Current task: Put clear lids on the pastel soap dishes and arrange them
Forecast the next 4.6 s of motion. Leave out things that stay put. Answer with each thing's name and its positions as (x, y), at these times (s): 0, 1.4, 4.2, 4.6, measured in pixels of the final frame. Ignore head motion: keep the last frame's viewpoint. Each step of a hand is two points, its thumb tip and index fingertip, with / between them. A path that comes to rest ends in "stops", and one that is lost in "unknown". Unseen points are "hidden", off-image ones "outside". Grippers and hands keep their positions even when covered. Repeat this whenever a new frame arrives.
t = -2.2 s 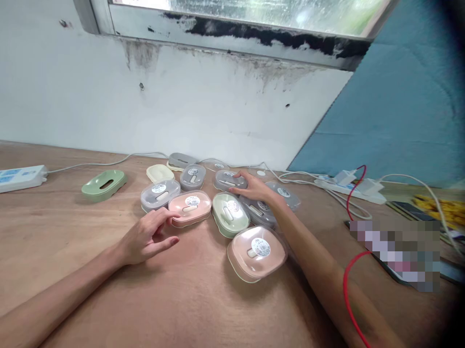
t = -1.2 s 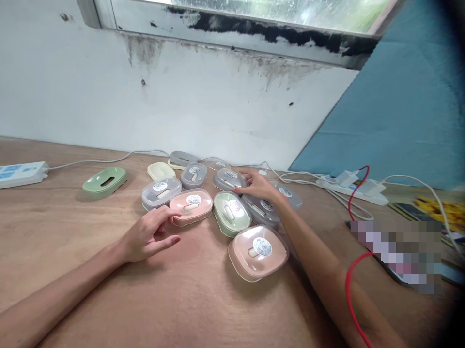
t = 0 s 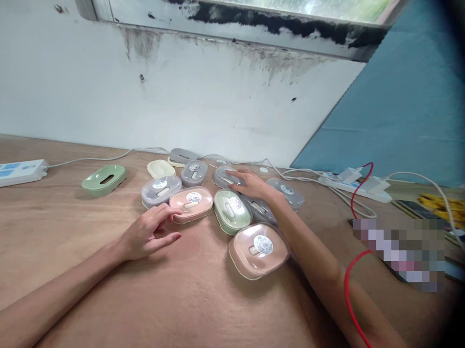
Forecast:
left hand: (177, 233)/(182, 216) (167, 161)/(163, 154) (161, 173)/(157, 172) (162, 173)/(158, 164)
right hand: (230, 185)/(226, 172) (227, 179)/(226, 175) outside/(271, 78) (237, 166)/(235, 166)

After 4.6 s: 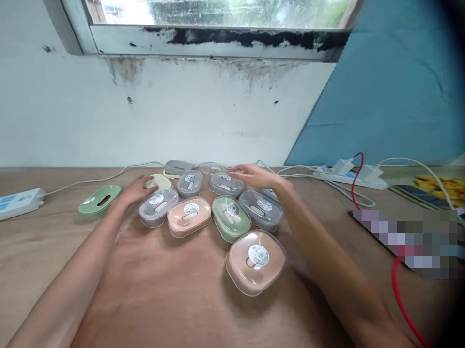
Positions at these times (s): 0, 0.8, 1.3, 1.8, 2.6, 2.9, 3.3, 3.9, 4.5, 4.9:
cream soap dish base: (160, 183) (155, 186) (151, 184) (163, 203) (201, 265) (201, 265) (201, 265) (201, 265) (201, 265) (220, 277)
green slotted soap tray: (100, 200) (100, 200) (100, 200) (100, 200) (100, 200) (108, 205) (168, 195) (211, 262) (209, 264) (214, 265)
clear lid with round sticker: (258, 172) (258, 172) (258, 172) (258, 172) hidden hidden hidden (259, 172) (253, 169) (245, 164)
right hand: (229, 173)/(229, 173) (231, 194)/(223, 178) (230, 194)/(223, 177) (231, 194)/(223, 177) (242, 168)/(245, 164) (249, 171)/(251, 165) (239, 179)/(238, 171) (256, 175)/(257, 171) (248, 170)/(246, 165) (241, 154)/(239, 144)

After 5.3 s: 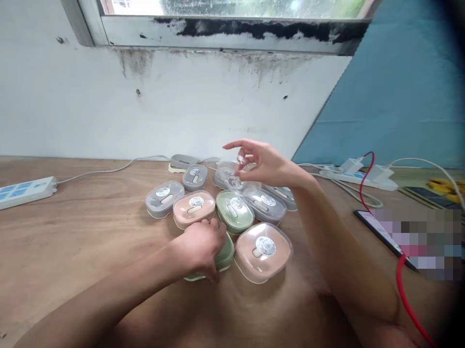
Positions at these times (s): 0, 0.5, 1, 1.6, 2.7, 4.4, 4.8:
cream soap dish base: hidden hidden hidden hidden (212, 249) (209, 235) hidden
green slotted soap tray: (218, 254) (221, 247) (220, 241) (210, 234) (211, 233) (211, 235) (207, 234)
clear lid with round sticker: (232, 178) (236, 205) (237, 205) (239, 205) (237, 205) (235, 199) (211, 227)
left hand: (213, 279)/(220, 237) (214, 274)/(217, 232) (210, 265)/(220, 223) (201, 258)/(210, 220) (208, 256)/(210, 226) (211, 258)/(213, 223) (183, 243)/(189, 214)
right hand: (237, 176)/(223, 151) (238, 201)/(223, 183) (242, 199)/(229, 183) (244, 198)/(231, 185) (234, 218)/(225, 188) (236, 216)/(229, 184) (230, 253)/(206, 215)

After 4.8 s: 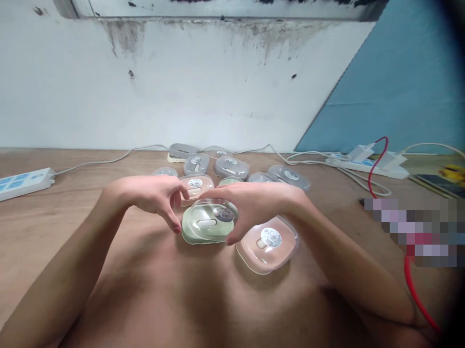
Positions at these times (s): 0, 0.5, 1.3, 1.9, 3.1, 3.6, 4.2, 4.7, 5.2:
green slotted soap tray: (207, 224) (201, 225) (201, 225) (203, 226) (225, 172) (213, 165) (202, 186) (210, 186) (210, 186)
clear lid with round sticker: (211, 217) (202, 219) (203, 219) (205, 220) (229, 165) (215, 160) (203, 181) (211, 181) (211, 181)
pink soap dish with clear lid: (195, 187) (195, 187) (195, 187) (195, 187) (194, 192) (193, 228) stops
left hand: (181, 233)/(189, 204) (186, 235)/(186, 219) (187, 236)/(183, 223) (186, 234)/(185, 219) (201, 188)/(199, 175) (196, 198)/(183, 188) (191, 201)/(199, 173) (197, 161)/(194, 159) (183, 156)/(180, 151)
right hand: (230, 243)/(206, 205) (220, 240)/(204, 215) (215, 239)/(198, 212) (216, 245)/(198, 212) (231, 194)/(224, 157) (214, 186)/(213, 148) (211, 206)/(204, 166) (225, 207)/(212, 179) (229, 197)/(219, 176)

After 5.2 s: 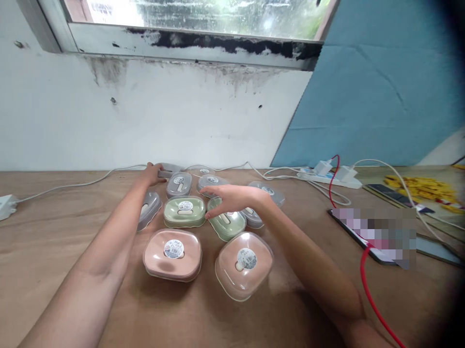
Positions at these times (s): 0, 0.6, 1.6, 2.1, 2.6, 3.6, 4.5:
gray slotted soap tray: (169, 169) (165, 171) (169, 159) (199, 297) (186, 261) (169, 250) (190, 235)
cream soap dish base: hidden (163, 180) (175, 165) (213, 333) (196, 281) (179, 268) (178, 257)
left hand: (165, 176)/(163, 171) (160, 176)/(157, 173) (171, 171)/(160, 158) (169, 327)/(200, 254) (176, 279)/(184, 229) (170, 275)/(175, 227) (175, 275)/(169, 222)
right hand: (207, 220)/(199, 197) (208, 216)/(203, 194) (212, 211)/(205, 189) (246, 292)/(194, 207) (214, 297)/(184, 233) (192, 263)/(173, 226) (211, 250)/(195, 212)

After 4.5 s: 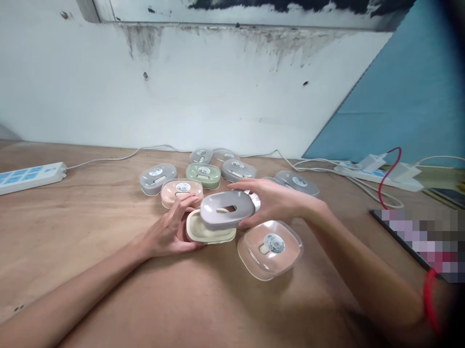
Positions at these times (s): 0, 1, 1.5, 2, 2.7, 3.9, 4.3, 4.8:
gray slotted soap tray: (227, 209) (210, 223) stops
clear lid with round sticker: (227, 157) (227, 157) (227, 157) (224, 156) (219, 156) (214, 216) (213, 218) (211, 220)
left hand: (202, 246)/(199, 198) (197, 242)/(204, 202) (198, 242)/(210, 211) (197, 244)/(208, 213) (198, 244)/(209, 212) (199, 242)/(193, 191) (198, 242)/(197, 196) (198, 243)/(199, 199)
right hand: (241, 228)/(224, 192) (221, 245)/(211, 212) (218, 244)/(213, 212) (224, 155)/(226, 150) (222, 157)/(226, 152) (220, 233)/(204, 205) (215, 238)/(202, 207) (215, 240)/(205, 212)

